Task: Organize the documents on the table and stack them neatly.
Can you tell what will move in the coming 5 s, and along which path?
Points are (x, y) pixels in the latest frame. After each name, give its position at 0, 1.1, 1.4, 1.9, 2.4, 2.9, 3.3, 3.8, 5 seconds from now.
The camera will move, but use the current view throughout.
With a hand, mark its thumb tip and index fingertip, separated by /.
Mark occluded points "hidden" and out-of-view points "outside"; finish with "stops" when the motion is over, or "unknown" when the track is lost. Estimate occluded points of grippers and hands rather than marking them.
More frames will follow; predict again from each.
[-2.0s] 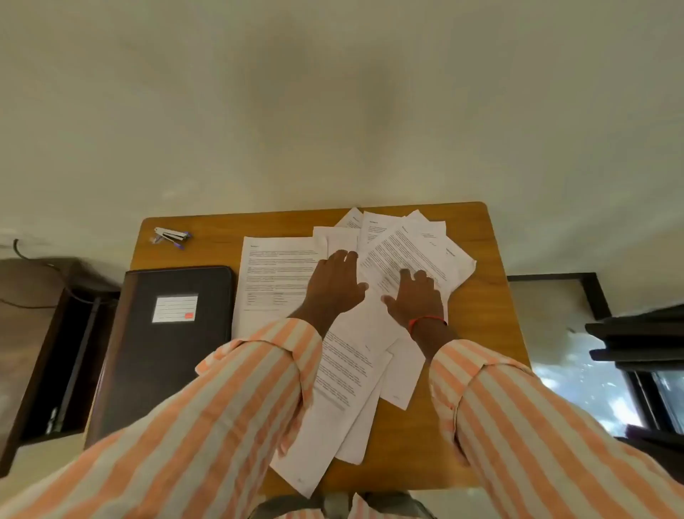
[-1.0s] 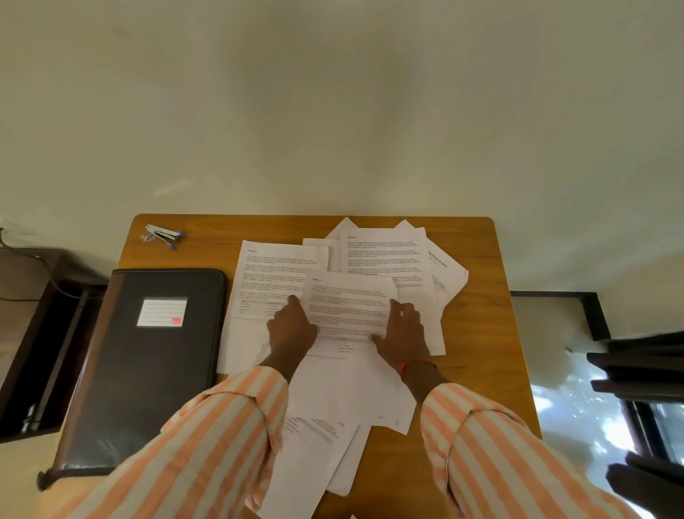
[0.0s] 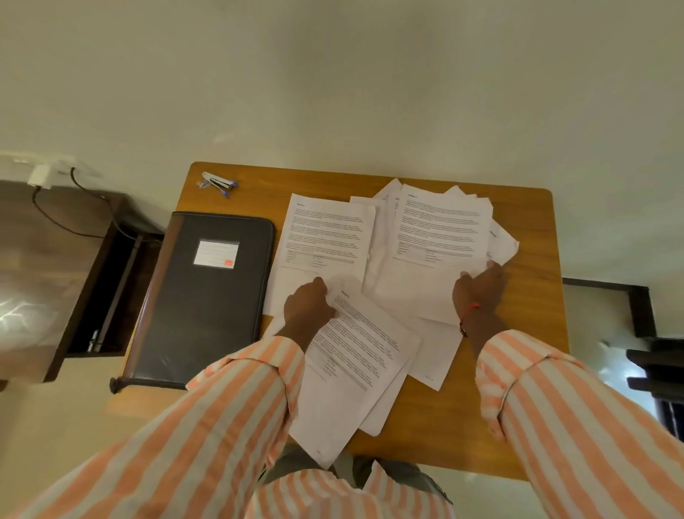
printed white sheet: (436, 255) (428, 221) stops
printed white sheet: (344, 369) (385, 244) (392, 254) (393, 249) (402, 269) (409, 335) stops
printed white sheet: (321, 248) (314, 234) (323, 241) (329, 239) (333, 263) (337, 290) (318, 259) stops
printed white sheet: (389, 193) (389, 193) (389, 193) (389, 193) (389, 193) (389, 193) (383, 208) (373, 199) (348, 181)
left hand: (337, 313)/(325, 294) (301, 253)/(297, 247) (310, 261)/(288, 243) (303, 242)/(301, 240) (320, 279)/(309, 277) (340, 263)/(338, 211) (367, 268)/(367, 235) (368, 276)/(376, 241) (304, 165)/(309, 165)
right hand: (468, 273)/(487, 263) (424, 243)/(424, 243) (429, 248)/(434, 244) (388, 279)/(388, 271) (343, 314)/(349, 313) (384, 254)/(393, 251) (396, 204)/(395, 187) (403, 163)/(391, 164) (403, 190)/(399, 188)

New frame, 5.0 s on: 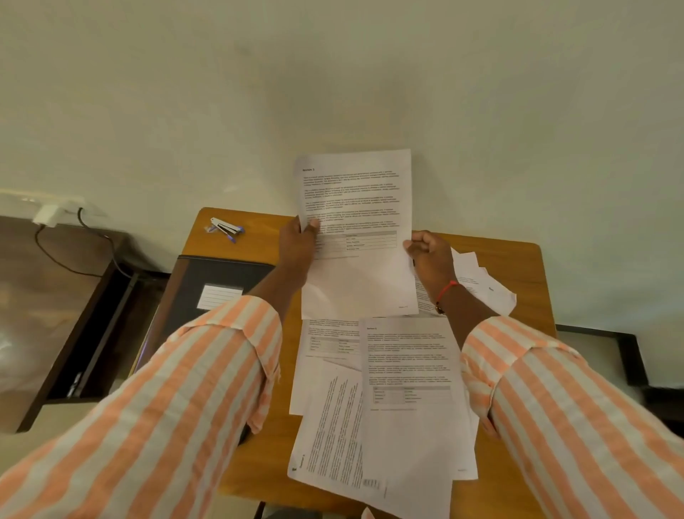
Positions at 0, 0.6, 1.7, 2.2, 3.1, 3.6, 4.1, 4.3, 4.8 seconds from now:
printed white sheet: (357, 235) (350, 326) (322, 394) stops
printed white sheet: (369, 265) (369, 265) (374, 227) (404, 243) (375, 277) (400, 226) (354, 296) (342, 326) (329, 357)
left hand: (314, 218)/(319, 218) (318, 304)/(327, 303) (338, 262)/(310, 232) (378, 231)/(363, 208) (339, 254)/(342, 253) (299, 252)/(325, 266) (333, 273)/(328, 265) (336, 280)/(338, 271) (305, 302)/(306, 298)
right hand: (407, 244)/(402, 241) (410, 280)/(405, 285) (409, 206)/(391, 190) (410, 185)/(409, 184) (425, 237)/(434, 246) (442, 253)/(439, 250) (436, 315)/(447, 321) (407, 303)/(421, 294) (378, 323)/(387, 325)

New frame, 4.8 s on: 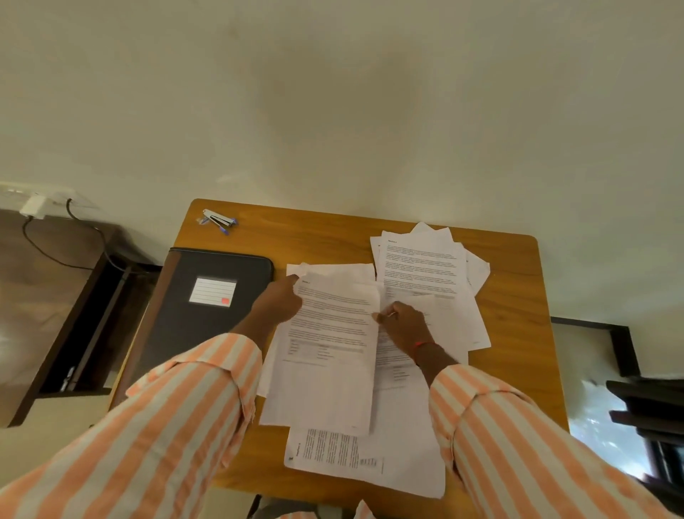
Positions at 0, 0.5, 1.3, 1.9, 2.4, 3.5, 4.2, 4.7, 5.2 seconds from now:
printed sheet with bold title: (478, 272) (478, 272) (427, 243) (383, 217) (366, 237) (344, 318) (246, 357) (266, 347) (296, 327)
printed white sheet: (430, 284) (427, 278) (465, 282) (456, 284) (430, 290) stops
printed white sheet: (324, 351) (341, 349) (328, 367) (328, 367) (328, 367) (328, 367) (336, 352) (368, 295) (381, 285)
printed white sheet: hidden (379, 251) (418, 251) (416, 241) hidden hidden hidden hidden hidden
left hand: (301, 296)/(302, 291) (370, 292)/(359, 263) (398, 294)/(382, 277) (319, 232)/(328, 223) (302, 273)/(298, 270) (294, 286)/(304, 288) (205, 322)/(218, 323) (227, 301)/(239, 303) (255, 286)/(264, 292)
right hand: (374, 317)/(383, 319) (421, 291)/(473, 277) (476, 286)/(507, 280) (473, 287)/(492, 279) (403, 251)/(406, 256) (400, 298)/(385, 298) (360, 351)/(362, 351) (410, 292)/(406, 292) (391, 302)/(386, 304)

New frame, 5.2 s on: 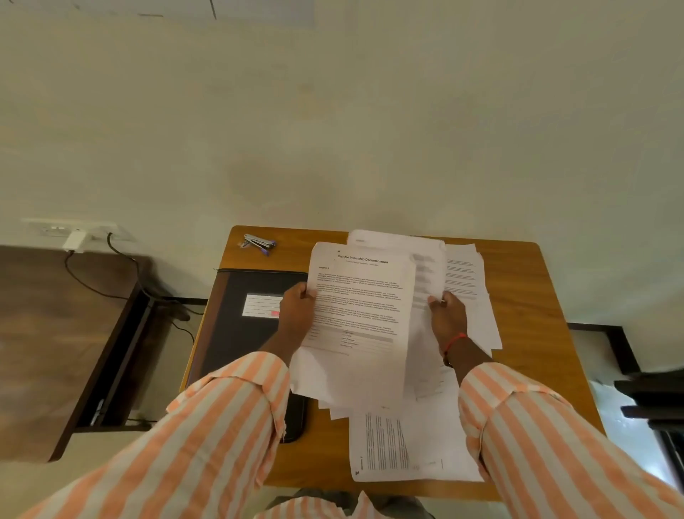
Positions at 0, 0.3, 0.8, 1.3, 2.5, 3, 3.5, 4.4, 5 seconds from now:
printed sheet with bold title: (354, 324) (368, 320) (358, 365) (357, 397) (367, 331) (376, 307) (381, 289) (369, 303) (396, 301)
printed white sheet: hidden hidden (369, 290) (369, 290) (411, 248) (432, 259) hidden hidden hidden
left hand: (311, 292)/(318, 297) (330, 285)/(326, 284) (330, 329)/(332, 318) (324, 369)/(324, 361) (329, 307)/(333, 299) (336, 290)/(336, 282) (351, 288)/(340, 275) (336, 302)/(338, 293) (365, 298)/(363, 291)
right hand: (432, 298)/(427, 301) (413, 300)/(399, 308) (405, 312)/(406, 326) (396, 323)/(395, 339) (428, 307)/(417, 303) (424, 309)/(407, 302) (407, 294)/(411, 280) (422, 295)/(421, 308) (472, 269)/(483, 266)

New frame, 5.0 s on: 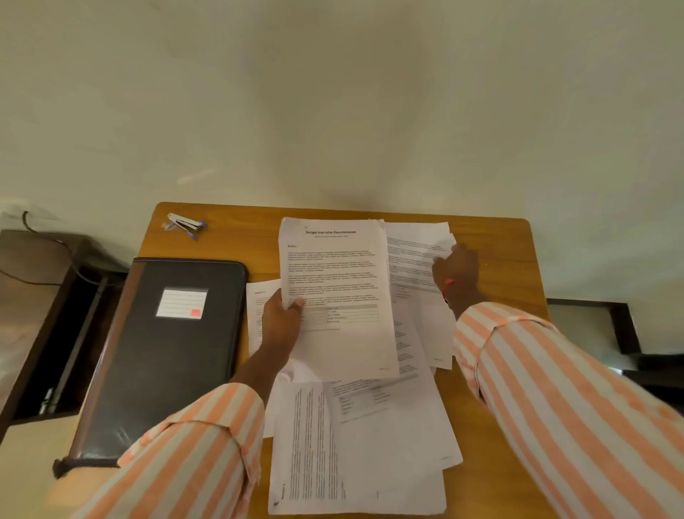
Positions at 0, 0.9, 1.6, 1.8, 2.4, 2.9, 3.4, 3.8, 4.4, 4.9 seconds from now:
printed sheet with bold title: (338, 300) (333, 298) (334, 279) (336, 260) (315, 284) (315, 298) (304, 290) (297, 294) (308, 344) (324, 348)
printed white sheet: (419, 278) (416, 279) (420, 200) (415, 163) (396, 249) hidden hidden hidden hidden hidden
left hand: (299, 297)/(299, 287) (294, 297)/(296, 289) (294, 278)/(293, 267) (291, 259)/(291, 248) (265, 277)/(265, 266) (276, 294)/(271, 279) (279, 307)/(271, 295) (277, 309)/(278, 308) (275, 322)/(274, 308) (297, 324)/(295, 313)
right hand: (440, 257)/(455, 252) (426, 255)/(446, 251) (476, 156)/(471, 152) (465, 144)/(462, 138) (396, 211)/(373, 221) (359, 280)/(355, 250) (326, 305)/(344, 280) (329, 317)/(338, 301) (344, 311)/(350, 309) (392, 289)/(390, 295)

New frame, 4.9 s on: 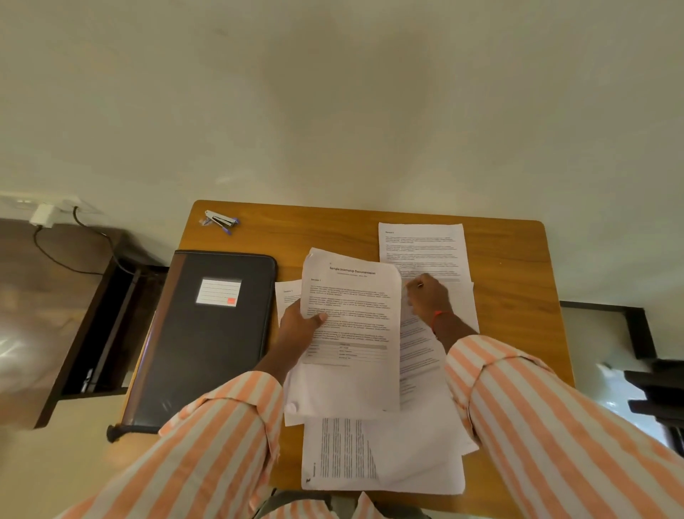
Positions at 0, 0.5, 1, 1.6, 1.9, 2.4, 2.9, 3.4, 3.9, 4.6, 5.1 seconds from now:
printed sheet with bold title: (348, 336) (358, 327) (368, 321) (377, 295) (376, 281) (350, 300) (346, 283) (343, 278) (336, 341) (345, 343) (352, 331)
printed white sheet: (427, 262) (423, 267) (428, 268) (448, 210) (443, 213) hidden hidden hidden hidden hidden hidden
printed white sheet: hidden hidden hidden (441, 335) (441, 335) (441, 335) (441, 335) (441, 335) (441, 335) (441, 335) (434, 311)
left hand: (324, 313)/(322, 303) (332, 304)/(331, 295) (343, 298)/(341, 291) (350, 278)/(345, 266) (344, 268)/(338, 252) (313, 272)/(303, 260) (318, 294)/(313, 274) (314, 288)/(313, 279) (302, 327)/(303, 314) (314, 328)/(313, 311) (321, 317)/(320, 301)
right hand: (412, 284)/(410, 290) (428, 270)/(461, 260) (436, 270)/(454, 266) (469, 210)/(474, 208) (444, 231)/(446, 225) (384, 277)/(389, 266) (381, 298)/(393, 288) (376, 304)/(382, 293) (373, 332)/(381, 332) (388, 331)/(393, 337) (427, 318)/(459, 316)

